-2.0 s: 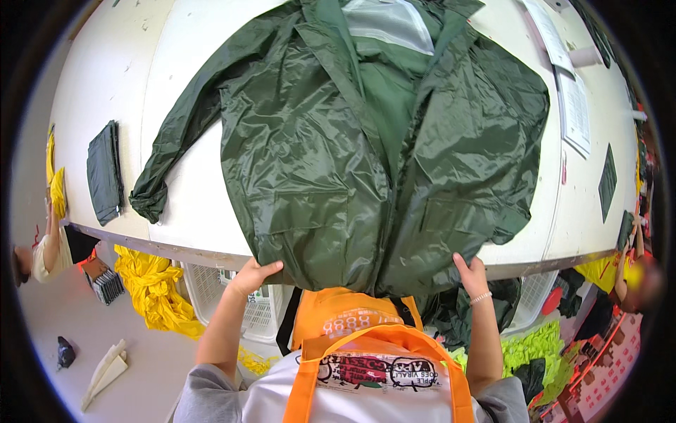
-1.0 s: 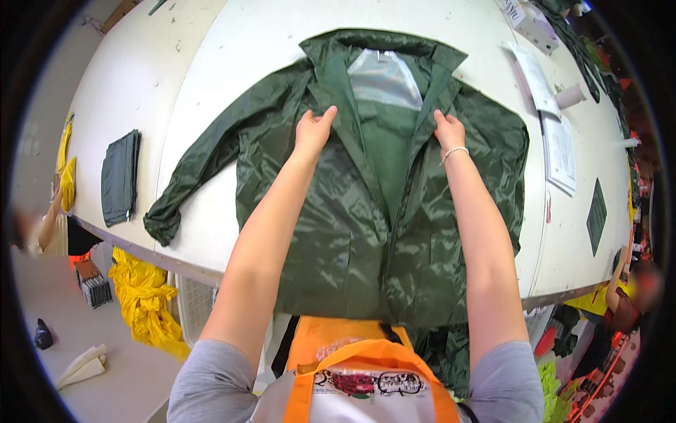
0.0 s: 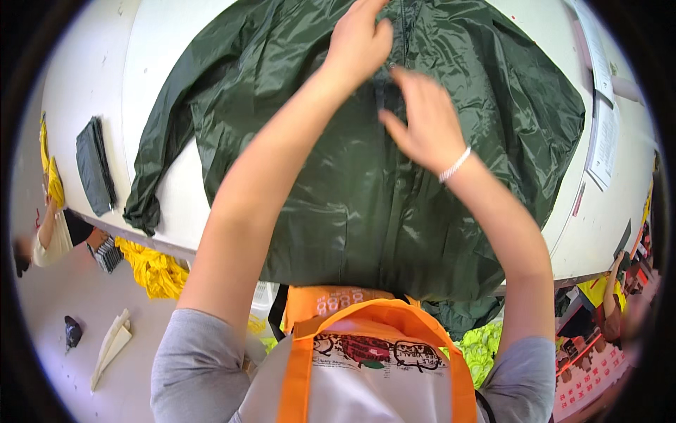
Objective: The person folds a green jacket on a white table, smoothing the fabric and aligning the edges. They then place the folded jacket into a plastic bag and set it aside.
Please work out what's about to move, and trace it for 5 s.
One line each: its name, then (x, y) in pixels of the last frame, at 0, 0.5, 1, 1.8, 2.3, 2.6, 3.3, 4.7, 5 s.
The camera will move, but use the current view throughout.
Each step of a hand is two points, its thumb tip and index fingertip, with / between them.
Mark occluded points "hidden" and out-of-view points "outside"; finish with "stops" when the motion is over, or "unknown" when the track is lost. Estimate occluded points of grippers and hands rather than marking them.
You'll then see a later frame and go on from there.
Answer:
dark green rain jacket: (380, 132) (389, 142) (391, 131) (399, 105) (396, 97) (392, 97) (386, 113) (390, 136) (397, 146)
left hand: (386, 25)/outside (388, 130)/(388, 94) (385, 127)/(382, 92) outside outside outside outside (386, 163)/(375, 173) (384, 163)/(376, 178)
right hand: (385, 116)/(394, 76) (400, 213)/(408, 196) (406, 208)/(407, 206) outside outside outside (386, 17)/outside (387, 194)/(395, 167) (400, 178)/(401, 171)

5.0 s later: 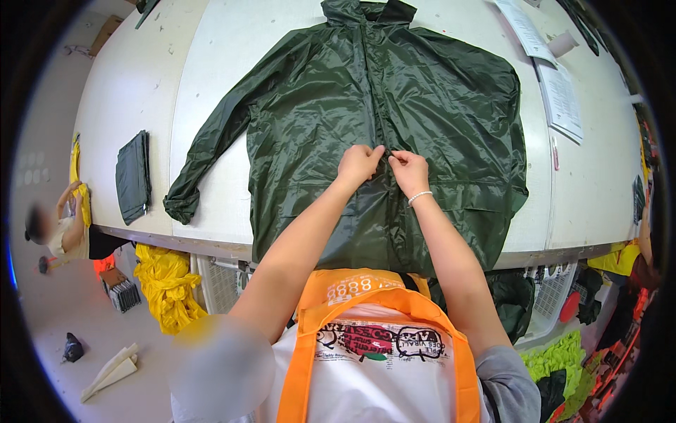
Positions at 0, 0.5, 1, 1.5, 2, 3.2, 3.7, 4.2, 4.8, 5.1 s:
dark green rain jacket: (382, 132) (378, 127) (377, 145) (384, 133) (385, 131) stops
left hand: (377, 150)/(373, 164) (374, 139)/(374, 153) (308, 223)/(293, 202) (307, 167)/(290, 146) (389, 173)/(400, 154) (392, 174)/(397, 150) stops
right hand: (390, 157)/(390, 154) (377, 153)/(380, 153) (445, 211)/(458, 191) (445, 170)/(459, 155) (428, 184)/(425, 187) (412, 215)/(411, 216) (424, 234)/(423, 239) (434, 242)/(437, 238) (428, 198)/(427, 202) (425, 198)/(423, 205)

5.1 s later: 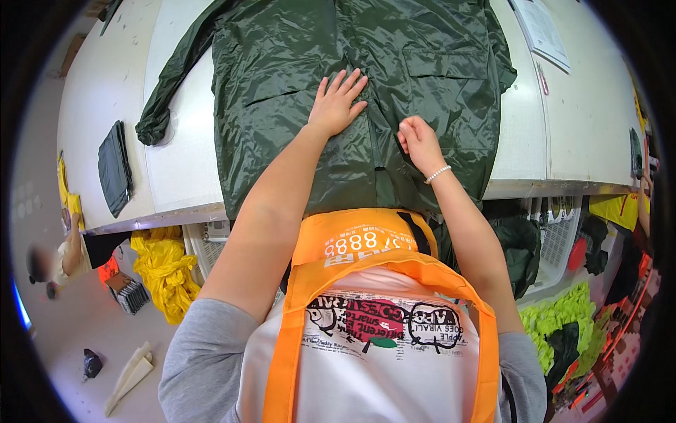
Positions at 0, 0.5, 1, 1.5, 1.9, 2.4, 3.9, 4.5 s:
dark green rain jacket: (357, 63) (357, 63) (357, 63) (357, 63) (357, 63) (361, 62) (344, 71) (343, 76)
small red thread snips: (544, 80) (544, 80) (544, 80) (544, 80) (544, 80) (544, 80) (359, 102) (548, 98)
right hand: (402, 123)/(402, 130) (445, 265)/(446, 263) (375, 103)/(378, 102) (377, 89)/(375, 93) (403, 129)/(402, 134) (525, 105)/(529, 101) (358, 111)/(362, 106) (545, 99)/(551, 99)

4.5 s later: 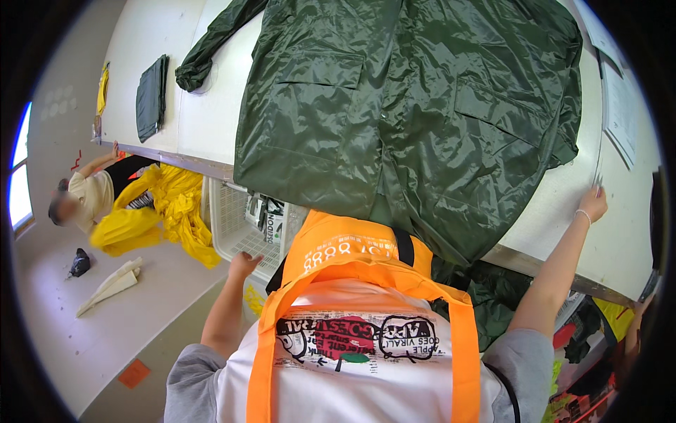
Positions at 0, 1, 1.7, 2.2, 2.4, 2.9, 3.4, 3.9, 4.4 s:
dark green rain jacket: (399, 74) (416, 71) (410, 73) (411, 71) (413, 74) (412, 80) (412, 76) (410, 73) (400, 74)
small red thread snips: (598, 183) (590, 206) (590, 206) (590, 206) (590, 206) (590, 206) (590, 206) (590, 206) (597, 181)
left hand: (261, 257)/(249, 260) (396, 106)/(390, 116) (348, 164)/(347, 135) (379, 149)/(364, 134) (396, 161)/(373, 155) (395, 160)/(384, 172) (403, 129)/(405, 94) (387, 151)/(384, 83) (393, 162)/(388, 98)
right hand: (594, 183)/(601, 186) (401, 114)/(405, 112) (445, 173)/(461, 154) (433, 158)/(446, 152) (418, 173)/(427, 171) (389, 174)/(396, 172) (387, 179)/(395, 177) (493, 203)/(504, 191) (593, 177)/(596, 182)

